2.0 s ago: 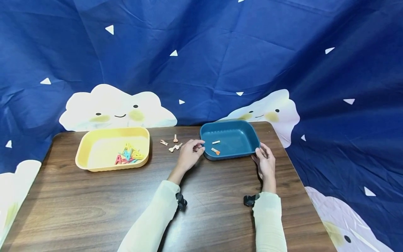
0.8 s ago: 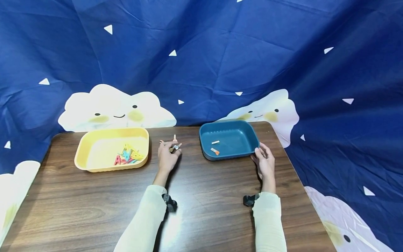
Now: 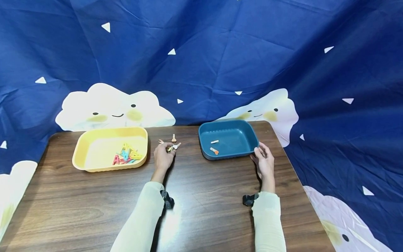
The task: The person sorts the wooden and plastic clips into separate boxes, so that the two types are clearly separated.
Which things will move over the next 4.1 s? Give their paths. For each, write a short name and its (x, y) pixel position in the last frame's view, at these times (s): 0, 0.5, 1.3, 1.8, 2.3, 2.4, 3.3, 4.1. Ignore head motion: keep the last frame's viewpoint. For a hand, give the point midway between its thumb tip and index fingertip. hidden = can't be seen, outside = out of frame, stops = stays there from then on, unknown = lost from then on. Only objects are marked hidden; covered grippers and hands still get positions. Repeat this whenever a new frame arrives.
small wooden clip with pale decoration: (170, 148) (170, 149) (169, 149) (170, 147) (173, 146) (173, 146) (188, 142) (198, 142)
left hand: (178, 148) (177, 149) (177, 148) (177, 146) (181, 146) (181, 145) (193, 144) (203, 143)

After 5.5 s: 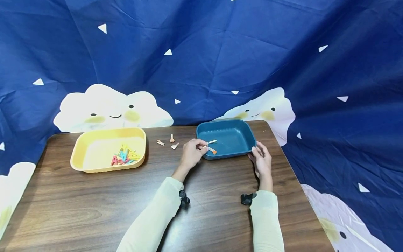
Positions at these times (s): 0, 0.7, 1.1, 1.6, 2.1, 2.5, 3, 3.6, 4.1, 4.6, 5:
left hand: (213, 146) (216, 148) (214, 148) (210, 146) (199, 144) (190, 143) (183, 145) (180, 146) stops

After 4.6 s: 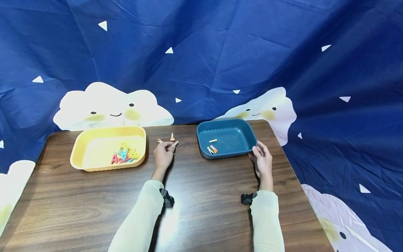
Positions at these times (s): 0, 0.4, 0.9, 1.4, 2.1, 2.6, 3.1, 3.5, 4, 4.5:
small wooden clip with white decoration: (175, 143) (176, 146) (177, 147) (180, 146) (187, 146) (194, 144) (199, 141) (205, 141) (210, 145) (210, 147)
left hand: (179, 144) (179, 147) (180, 147) (182, 146) (190, 147) (195, 144) (202, 141) (208, 141) (213, 144) (214, 146)

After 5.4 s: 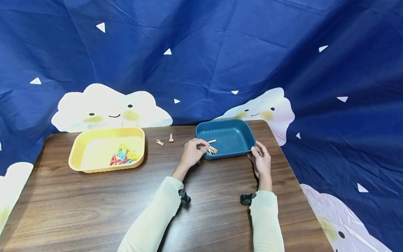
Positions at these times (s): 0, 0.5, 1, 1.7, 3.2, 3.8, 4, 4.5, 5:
left hand: (213, 146) (209, 144) (200, 141) (185, 137) (179, 139) (178, 140) (179, 139) (177, 138) (177, 134)

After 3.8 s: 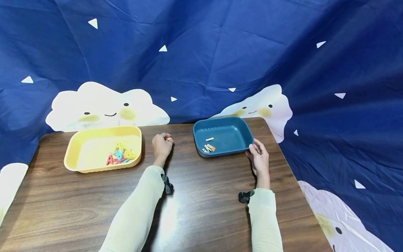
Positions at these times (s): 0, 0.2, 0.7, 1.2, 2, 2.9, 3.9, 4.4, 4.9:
small wooden clip with peach decoration: (169, 139) (169, 138) (168, 136) (168, 132) (173, 132) (184, 134) (194, 135) (200, 138) (208, 140)
left hand: (176, 138) (176, 138) (175, 137) (174, 133) (179, 133) (190, 136) (200, 137) (206, 140) (213, 143)

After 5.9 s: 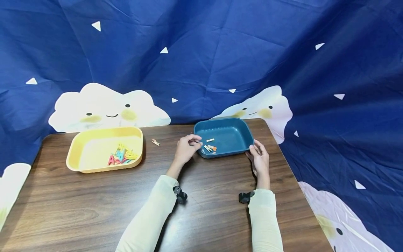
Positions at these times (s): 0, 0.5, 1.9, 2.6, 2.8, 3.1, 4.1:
small wooden clip: (156, 142) (156, 142) (156, 142) (156, 142) (157, 142) (157, 142) (164, 142)
left hand: (206, 141) (196, 139) (167, 138) (165, 139) (164, 142) (164, 141) (169, 144)

